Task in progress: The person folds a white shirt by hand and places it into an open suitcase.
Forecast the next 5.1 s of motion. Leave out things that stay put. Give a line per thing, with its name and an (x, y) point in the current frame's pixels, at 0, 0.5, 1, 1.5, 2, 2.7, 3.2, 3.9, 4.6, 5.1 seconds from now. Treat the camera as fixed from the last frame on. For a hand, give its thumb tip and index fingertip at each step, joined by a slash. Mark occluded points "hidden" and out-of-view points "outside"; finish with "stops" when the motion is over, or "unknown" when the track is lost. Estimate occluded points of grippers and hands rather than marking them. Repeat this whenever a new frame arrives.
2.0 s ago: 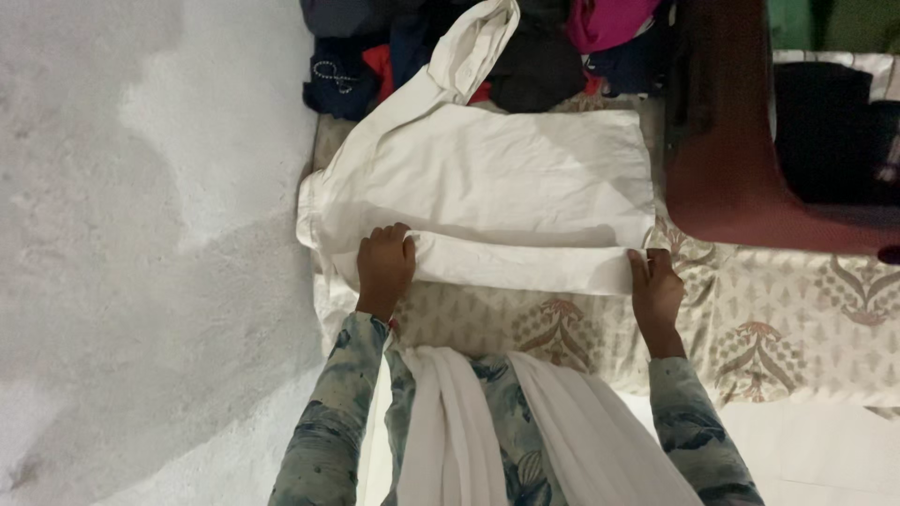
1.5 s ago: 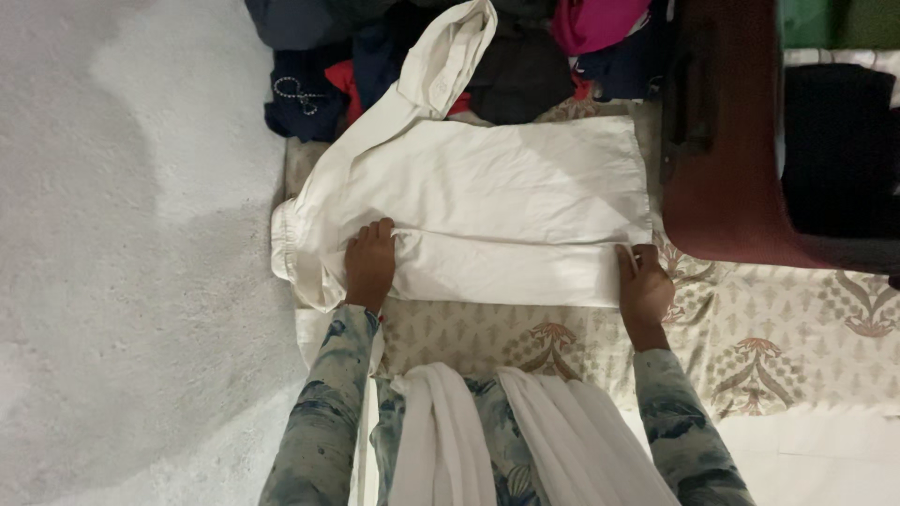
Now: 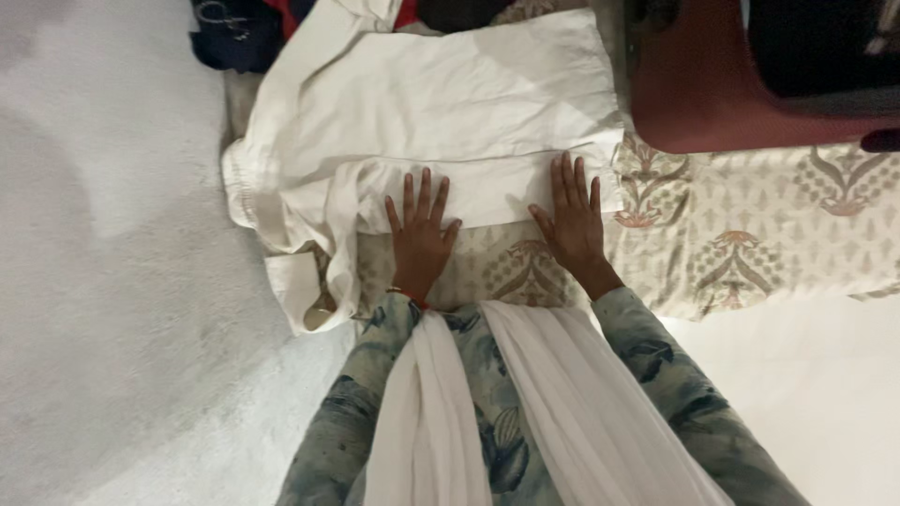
white long-sleeved shirt: (429, 129) (426, 139) (424, 145) (412, 155) (407, 159) (418, 145) (424, 128) (415, 120) (412, 124) (413, 127)
left hand: (459, 221)/(446, 179) (404, 250)/(386, 214) (345, 284)/(320, 265) (359, 245)/(342, 229) (315, 263)/(275, 250) (315, 238)/(269, 220) (401, 228)/(402, 205) (395, 217)/(379, 206) (386, 216)/(372, 209) (377, 218)/(370, 208)
right hand: (533, 207)/(559, 161) (532, 210)/(553, 175) (490, 234)/(485, 220) (379, 305)/(374, 256) (352, 117)/(377, 120) (384, 124)/(388, 80) (424, 229)/(420, 208) (423, 210)/(423, 203) stops

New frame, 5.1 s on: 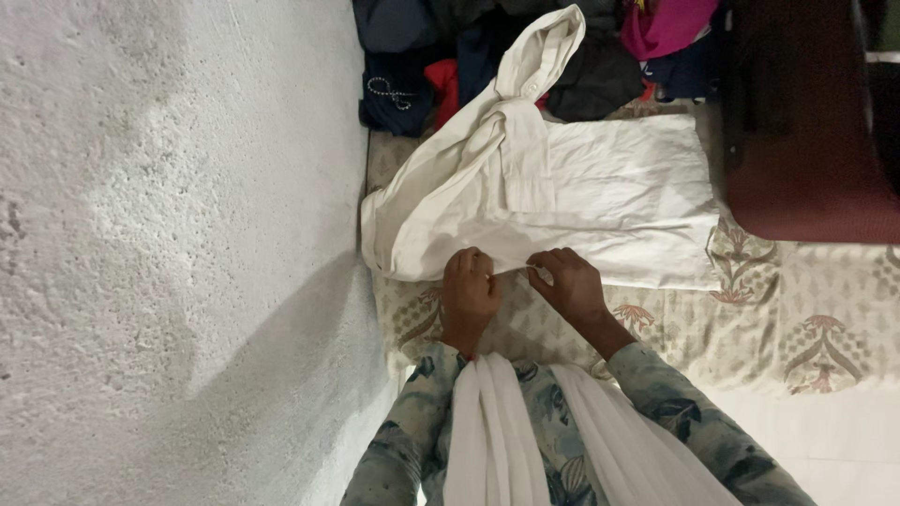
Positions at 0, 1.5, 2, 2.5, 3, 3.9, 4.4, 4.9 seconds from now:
white long-sleeved shirt: (537, 200) (534, 202) (536, 198) (530, 195) (526, 199) (534, 242) (545, 243) (542, 242)
left hand: (493, 274)/(488, 264) (373, 282)/(373, 280) (387, 283)/(357, 276) (441, 279)/(451, 286) (425, 278)/(427, 273) (430, 323)/(414, 332) (471, 271)/(452, 252) (493, 269)/(474, 242)
right hand: (530, 270)/(534, 263) (520, 297)/(519, 291) (542, 299)/(541, 284) (657, 285)/(668, 286) (666, 272)/(658, 278) (682, 317)/(687, 335) (616, 307)/(618, 298) (516, 280)/(503, 242)

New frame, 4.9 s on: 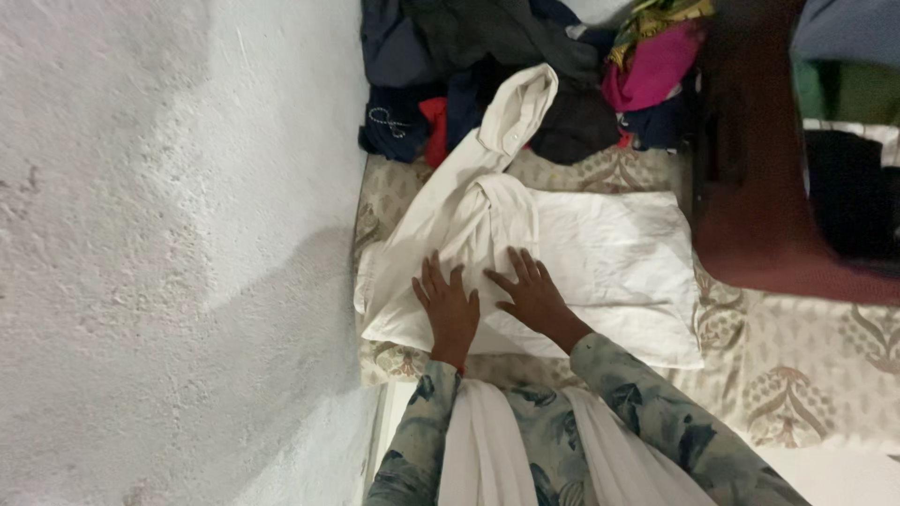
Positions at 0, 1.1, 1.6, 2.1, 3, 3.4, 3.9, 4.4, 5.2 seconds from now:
white long-sleeved shirt: (523, 270) (524, 273) (524, 272) (530, 269) (537, 261) (527, 261) (519, 266) (535, 276) (544, 284)
left hand: (476, 292)/(458, 266) (443, 327)/(454, 320) (450, 348)/(459, 332) (469, 323)/(457, 289) (485, 226)/(506, 214) (496, 198)/(517, 177) (485, 193)/(489, 179) (491, 228)/(493, 217) (554, 274)/(557, 255)
right hand: (498, 305)/(487, 268) (688, 321)/(687, 312) (682, 339)/(682, 326) (589, 340)/(608, 301) (641, 249)/(632, 240) (649, 218)/(635, 195) (651, 204)/(641, 190) (674, 249)/(667, 241) (685, 283)/(668, 262)

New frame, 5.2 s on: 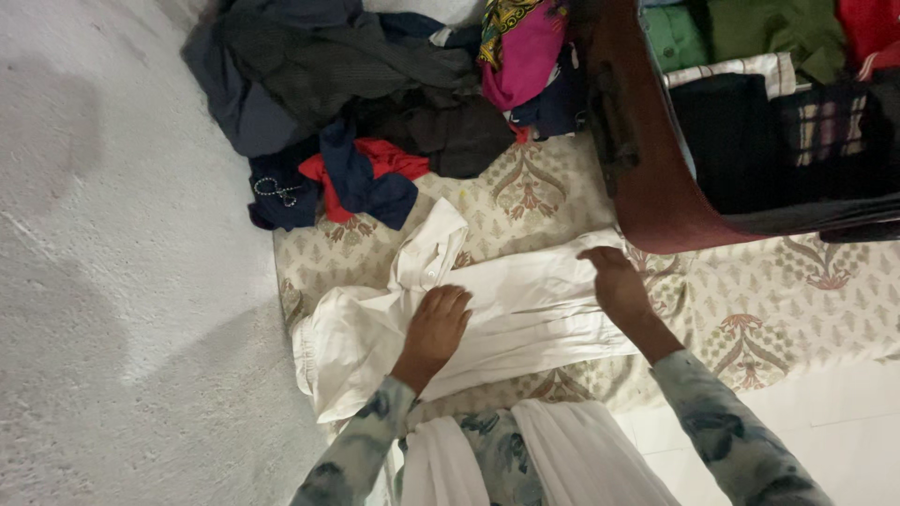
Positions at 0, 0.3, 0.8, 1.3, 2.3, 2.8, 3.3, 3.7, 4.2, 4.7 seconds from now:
white long-sleeved shirt: (467, 323) (464, 332) (465, 330) (461, 332) (457, 338) (440, 350) (463, 346) (470, 347) (460, 341) (452, 348)
left hand: (469, 315)/(467, 295) (487, 286)/(482, 271) (478, 282)/(476, 275) (439, 304)/(441, 287) (369, 326)/(364, 317) (380, 327)/(365, 311) (430, 331)/(428, 306) (418, 361)/(422, 350) (406, 380)/(402, 362) (332, 354)/(326, 340)
right hand: (605, 277)/(583, 260) (566, 273)/(548, 251) (600, 246)/(605, 237) (571, 249)/(570, 231) (422, 320)/(412, 285) (586, 285)/(596, 273) (627, 320)/(641, 291) (657, 315)/(678, 315) (631, 310)/(653, 295) (485, 325)/(485, 321)

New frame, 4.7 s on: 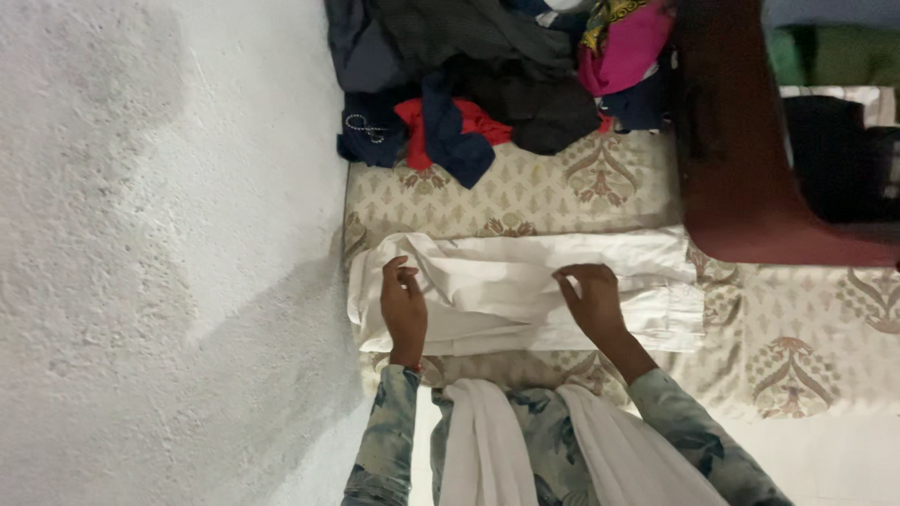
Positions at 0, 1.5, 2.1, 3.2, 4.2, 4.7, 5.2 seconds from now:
white long-sleeved shirt: (523, 292) (517, 275) (528, 283) (541, 292) (551, 294) (533, 298) (536, 297)
left hand: (408, 274)/(405, 259) (382, 237)/(376, 224) (451, 284)/(449, 272) (436, 273)/(415, 255) (530, 334)/(534, 310) (501, 335)/(501, 331) (471, 314)/(476, 326)
right hand: (559, 278)/(559, 275) (460, 235)/(461, 234) (551, 285)/(552, 279) (508, 336)/(501, 330) (701, 319)/(704, 307) (685, 303)/(709, 292) (701, 289)/(710, 288)

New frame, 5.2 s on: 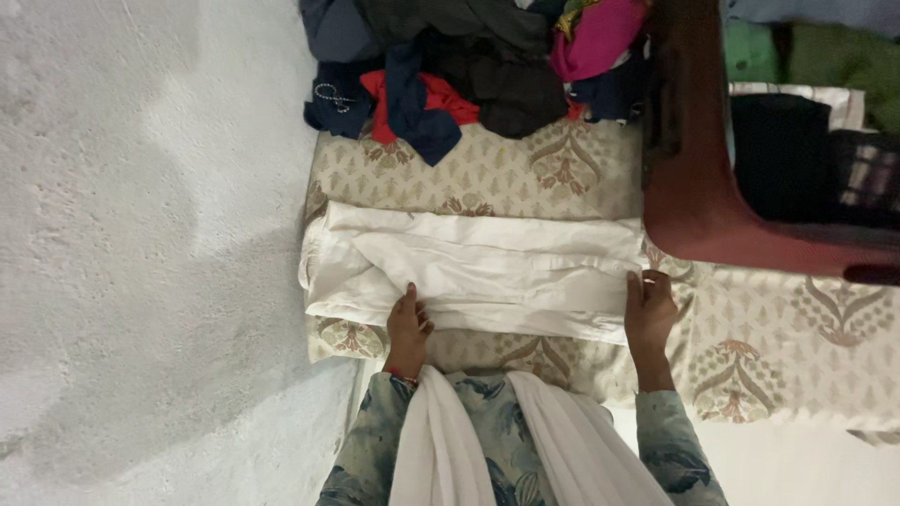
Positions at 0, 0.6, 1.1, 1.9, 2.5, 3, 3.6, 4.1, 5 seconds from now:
left hand: (410, 285)/(417, 298) (403, 275)/(400, 272) (397, 278)/(399, 283) (408, 285)/(376, 272) (489, 309)/(484, 270) (487, 307)/(483, 269) (487, 309)/(483, 270) (487, 309)/(483, 270) (505, 338)/(530, 305)
right hand: (632, 277)/(644, 277) (629, 267)/(636, 266) (633, 274)/(639, 274) (626, 270)/(635, 272) (624, 267)/(637, 271) (616, 273)/(659, 268) (615, 269)/(631, 272) (614, 272)/(626, 270) (651, 301)/(671, 296)

